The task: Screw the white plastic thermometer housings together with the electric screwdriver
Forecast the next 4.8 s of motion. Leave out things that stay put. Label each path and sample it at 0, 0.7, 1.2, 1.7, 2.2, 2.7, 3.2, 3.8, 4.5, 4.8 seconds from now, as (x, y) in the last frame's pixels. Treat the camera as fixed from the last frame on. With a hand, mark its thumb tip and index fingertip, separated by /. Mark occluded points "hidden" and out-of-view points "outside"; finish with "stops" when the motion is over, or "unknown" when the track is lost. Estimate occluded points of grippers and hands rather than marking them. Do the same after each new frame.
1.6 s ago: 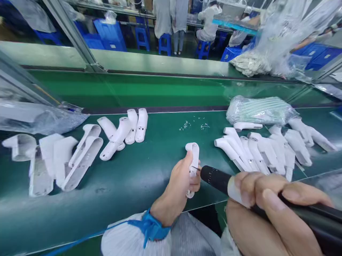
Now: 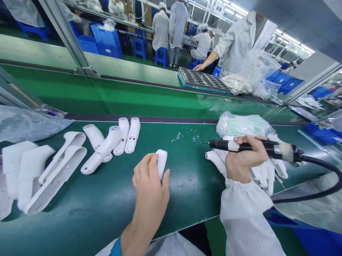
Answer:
black electric screwdriver: (251, 148) (264, 185) (263, 191) (256, 202) (247, 216) (265, 199) (277, 186) (242, 140) (262, 182) (255, 185)
white plastic thermometer housing: (160, 165) (163, 158) (163, 158) (171, 184) (175, 189) (179, 190) (189, 167) (212, 167) stops
left hand: (163, 169)/(161, 156) (189, 172)/(189, 178) (179, 171)/(174, 161) (173, 157)/(181, 171) (176, 160)/(186, 176) (181, 159)/(185, 179) (194, 173)/(187, 165) (204, 179)/(201, 168) (191, 176)/(194, 180) (188, 177)/(191, 184)
right hand: (248, 137)/(256, 139) (272, 180)/(276, 175) (271, 187)/(274, 182) unknown

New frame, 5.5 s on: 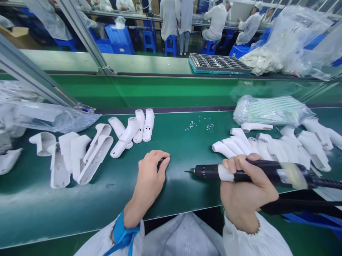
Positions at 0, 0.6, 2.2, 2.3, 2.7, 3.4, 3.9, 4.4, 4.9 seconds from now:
black electric screwdriver: (248, 173) (242, 171) hidden (270, 199) (266, 200) (269, 191) (259, 128) (267, 141) (288, 175)
white plastic thermometer housing: (125, 138) (125, 138) (186, 173) (188, 174) (189, 174) (192, 172) (174, 151) (175, 146) (175, 146)
left hand: (167, 158)/(171, 158) (180, 172)/(183, 172) (191, 150)/(199, 161) (192, 150)/(199, 161) (194, 150)/(202, 165) (201, 150)/(200, 166) (175, 158)/(172, 146) (187, 161)/(192, 153) (205, 161)/(205, 168)

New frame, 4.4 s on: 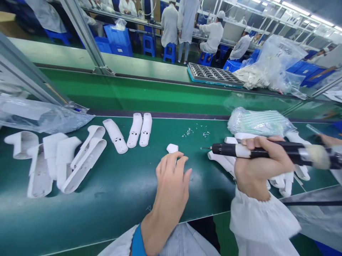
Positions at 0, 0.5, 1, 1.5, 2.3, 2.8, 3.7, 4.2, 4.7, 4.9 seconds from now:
black electric screwdriver: (259, 151) (278, 184) (279, 193) (273, 211) (263, 217) (339, 226) (262, 143) (252, 134) (269, 149) (277, 175)
white plastic thermometer housing: (172, 151) (172, 151) (172, 151) (185, 175) (193, 180) (209, 158) (222, 156) stops
left hand: (184, 168)/(189, 161) (202, 169)/(201, 176) (186, 167)/(177, 155) (183, 155)/(193, 166) (193, 156)/(199, 173) (206, 162)/(199, 162) (182, 156)/(183, 162) (181, 157)/(182, 163) (187, 160)/(189, 160) (199, 165)/(200, 158)
right hand: (260, 140)/(269, 142) (292, 179)/(294, 174) (289, 187)/(297, 187) (282, 212)/(318, 219) (264, 207)/(294, 221) outside (260, 132)/(266, 136) (250, 119)/(253, 126) (268, 137)/(276, 139) (283, 164)/(291, 165)

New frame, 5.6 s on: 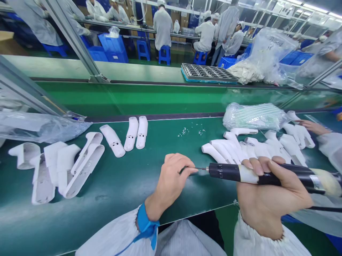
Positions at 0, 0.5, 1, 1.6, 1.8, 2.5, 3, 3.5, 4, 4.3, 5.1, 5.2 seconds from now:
black electric screwdriver: (267, 175) (267, 182) (267, 191) (250, 189) (239, 195) (258, 149) (234, 127) (234, 129) (248, 143) (250, 146) (278, 171) (285, 176)
white plastic thermometer housing: (142, 132) (148, 124) (185, 167) (186, 169) (186, 169) (159, 158) (149, 168) stops
left hand: (196, 167)/(195, 173) (153, 126)/(142, 125) (187, 144)/(195, 157) (193, 147)/(194, 162) (192, 147)/(194, 161) (168, 156)/(161, 152) (178, 139)/(177, 135) (181, 142)/(183, 138) (190, 144)/(191, 148) (190, 144)/(189, 149) (185, 151)/(181, 141) (171, 151)/(162, 142)

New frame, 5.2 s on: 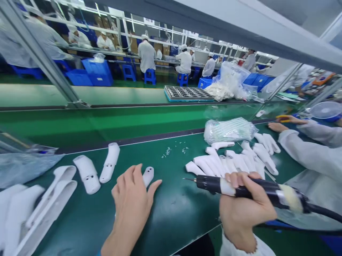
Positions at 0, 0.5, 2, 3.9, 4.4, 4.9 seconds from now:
black electric screwdriver: (248, 190) (246, 209) (215, 203) (205, 140) (209, 143) (263, 236)
white plastic thermometer housing: (143, 181) (167, 183) (172, 186) (191, 170) stops
left hand: (153, 178)/(144, 169) (168, 161)/(173, 175) (173, 164)/(176, 180) unknown
right hand: (244, 177)/(248, 179) (251, 208)/(268, 206) (208, 191)/(221, 196) (204, 127)/(204, 133) (209, 127)/(209, 135) (263, 216)/(270, 208)

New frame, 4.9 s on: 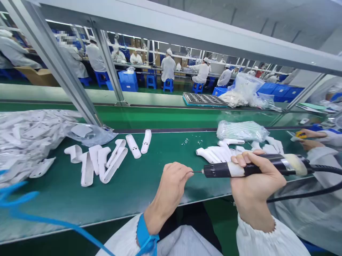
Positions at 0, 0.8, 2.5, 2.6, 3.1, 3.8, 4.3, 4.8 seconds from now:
black electric screwdriver: (251, 168) (227, 157) hidden (221, 151) (216, 149) (208, 148) (230, 137) (225, 129)
white plastic thermometer housing: (146, 142) (146, 142) (186, 153) (187, 154) (186, 154) (186, 154) (182, 150) (183, 150)
left hand: (194, 172)/(197, 175) (182, 165)/(186, 170) (187, 138)/(193, 149) (187, 138)/(193, 150) (186, 138)/(193, 150) (188, 139)/(190, 153) (184, 152)/(184, 154) (184, 150)/(181, 148)
right hand: (251, 154)/(258, 156) (228, 148)/(232, 148) unknown

